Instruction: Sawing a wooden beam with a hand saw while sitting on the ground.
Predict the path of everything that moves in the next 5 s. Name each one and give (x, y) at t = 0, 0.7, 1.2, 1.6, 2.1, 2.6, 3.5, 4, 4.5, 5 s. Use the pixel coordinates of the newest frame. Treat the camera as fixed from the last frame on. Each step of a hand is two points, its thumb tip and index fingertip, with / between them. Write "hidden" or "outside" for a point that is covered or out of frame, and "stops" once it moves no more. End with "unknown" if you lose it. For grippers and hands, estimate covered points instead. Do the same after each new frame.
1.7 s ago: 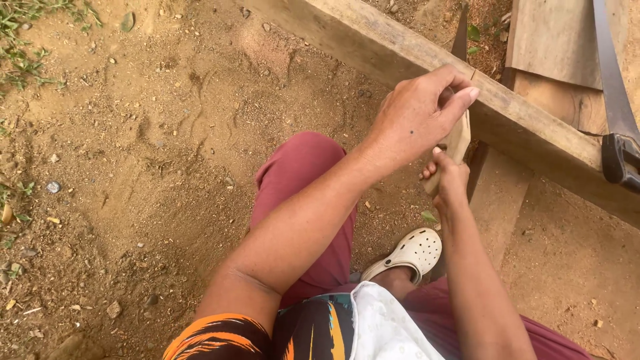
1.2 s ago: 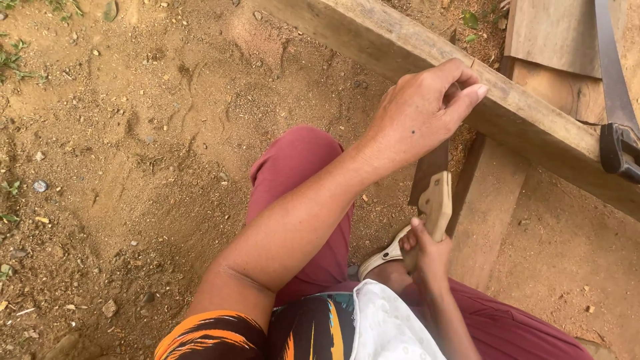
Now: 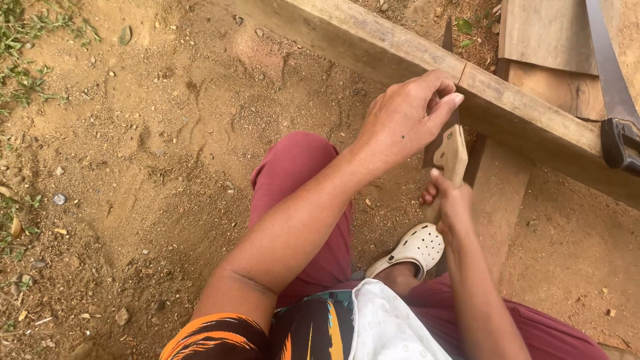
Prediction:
hand saw with wooden handle: (452, 129) (454, 127) (437, 186) (450, 120) (445, 156) (437, 206) (444, 184) (458, 116) (449, 164) (444, 162)
left hand: (454, 98)/(448, 93) (461, 100)/(454, 91) (463, 97)/(452, 89) (446, 100)/(440, 96) (464, 98)/(453, 90) (458, 99)/(450, 90) (461, 99)/(451, 93) (457, 97)/(450, 88) (468, 102)/(458, 94) (462, 105)/(452, 97)
right hand: (433, 172)/(433, 173) (432, 167)/(432, 170) (420, 234)/(423, 236) (426, 160)/(425, 161) (426, 200)/(427, 201) (420, 258)/(421, 258) (426, 234)/(427, 235) (437, 155)/(439, 156) (432, 213)/(433, 211) (422, 212)/(425, 209)

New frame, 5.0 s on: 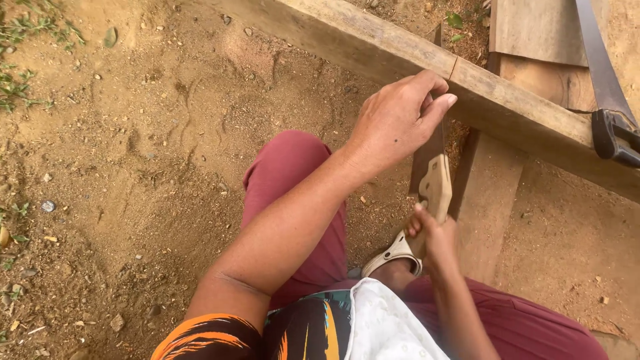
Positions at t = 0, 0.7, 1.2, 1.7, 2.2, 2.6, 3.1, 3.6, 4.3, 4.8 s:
hand saw with wooden handle: (436, 157) (439, 139) (444, 140) (432, 179) (447, 117) (434, 196) (450, 109) (446, 153) (433, 198) (428, 197)
left hand: (450, 99)/(440, 92) (448, 99)/(436, 90) (452, 94)/(441, 85) (453, 104)/(441, 93) (451, 96)/(441, 87) (457, 106)/(448, 94) (446, 97)/(439, 86) (459, 97)/(447, 87) (464, 108)/(452, 96) (458, 105)/(445, 90)
right hand: (416, 208)/(418, 205) (419, 188)/(420, 189) (427, 187)/(427, 185) (414, 230)/(416, 233) (423, 155)/(422, 157) (419, 249)/(419, 255) (426, 146)/(428, 150) (434, 203)/(433, 201) (423, 252)/(424, 258) (411, 248)/(411, 252)

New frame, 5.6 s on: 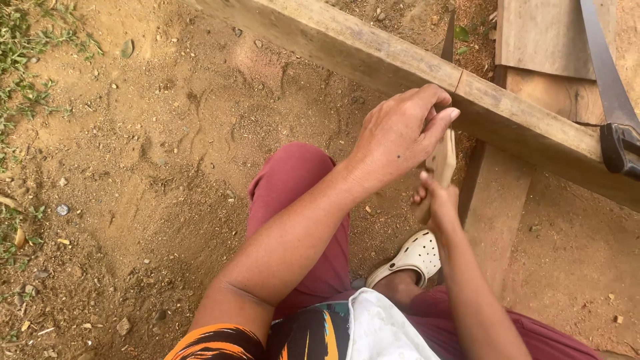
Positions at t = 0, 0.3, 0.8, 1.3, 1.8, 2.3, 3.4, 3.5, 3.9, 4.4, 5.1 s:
hand saw with wooden handle: (446, 135) (429, 204) (443, 143) (453, 144) (433, 196) (455, 125) (442, 162) (465, 157) (473, 152) (450, 162) (476, 122)
left hand: (451, 115)/(443, 107) (466, 120)/(457, 107) (448, 116)/(439, 109) (463, 111)/(452, 102) (468, 116)/(457, 105) (454, 107)/(443, 98) (458, 169)/(442, 166) (459, 199)/(431, 199) (447, 199)/(421, 210) (439, 213)/(428, 210) (466, 167)/(450, 167)
right hand: (421, 175)/(420, 172) (409, 253)/(410, 256) (420, 185)/(419, 186) (428, 169)/(428, 170) (416, 242)/(418, 244) (431, 156)/(431, 158) (412, 209)/(413, 211) (422, 208)/(420, 206) (439, 246)/(436, 220) (631, 190)/(618, 164) outside

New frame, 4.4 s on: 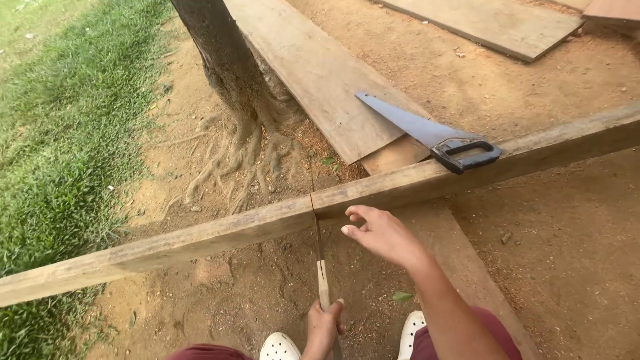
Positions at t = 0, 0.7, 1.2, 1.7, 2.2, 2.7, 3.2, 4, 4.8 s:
hand saw with wooden handle: (321, 261) (320, 225) (324, 268) (327, 273) (320, 218) (324, 271) (326, 267) (326, 279) (329, 288)
left hand: (339, 303)/(335, 305) (336, 255)/(332, 261) (340, 309)/(338, 317) (344, 317)/(340, 323) (334, 251)/(333, 254) (341, 314)/(338, 319) (342, 309)/(338, 315) (345, 322)/(342, 329) (346, 333)/(344, 337)
right hand: (344, 230)/(346, 215) (378, 218)/(385, 197) (387, 215)/(393, 196) (393, 211)/(400, 192) (393, 211)/(400, 192) (388, 215)/(396, 196) (386, 220)/(396, 200) (390, 226)/(400, 206) (389, 227)/(402, 208)

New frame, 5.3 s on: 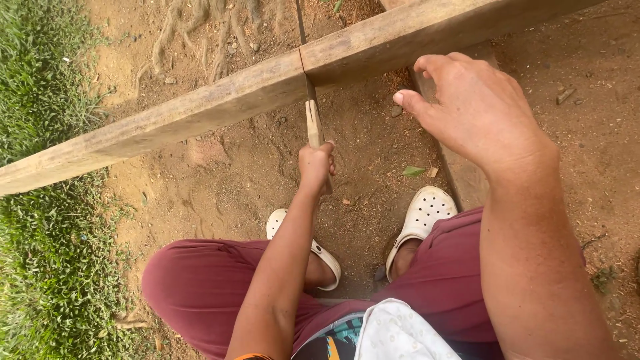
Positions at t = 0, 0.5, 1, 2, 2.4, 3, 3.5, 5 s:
hand saw with wooden handle: (311, 102) (322, 157) (322, 160) (306, 101) (317, 190) (313, 137) (308, 106) (310, 130)
left hand: (333, 146)/(332, 146) (342, 200)/(340, 207) (343, 206)/(341, 216) (325, 139)/(324, 146) (338, 229)/(334, 236) (334, 182)/(335, 186) (324, 149)/(322, 151) (326, 174)/(326, 183)
right hand: (400, 99)/(425, 65) (398, 100)/(422, 64) (398, 102)/(423, 67) (400, 103)/(425, 64) (404, 102)/(428, 61) (400, 109)/(425, 69) stops

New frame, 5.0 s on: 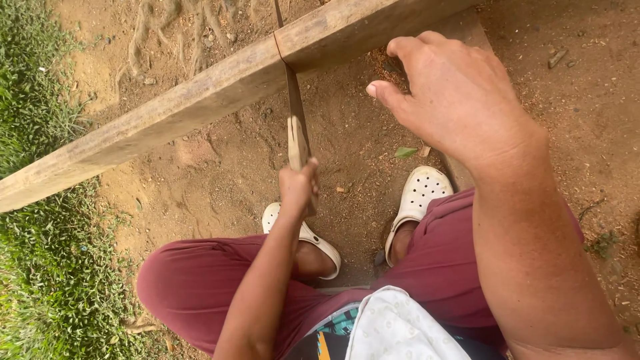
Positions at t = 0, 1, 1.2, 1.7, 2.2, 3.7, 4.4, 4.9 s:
hand saw with wooden handle: (295, 118) (291, 85) (306, 141) (290, 96) (314, 183) (307, 154) (291, 91) (294, 105)
left hand: (316, 162)/(317, 172) (314, 127)/(314, 132) (332, 190)/(328, 194) (313, 142)/(306, 144) (343, 236)/(335, 242) (331, 203)/(329, 211) (316, 136)/(316, 136) (318, 150)/(317, 153)
right hand: (378, 90)/(400, 48) (374, 91)/(401, 48) (373, 95)/(399, 52) (378, 91)/(401, 47) (377, 95)/(401, 48) (376, 96)/(396, 52) (376, 95)/(401, 46) (371, 101)/(394, 57)

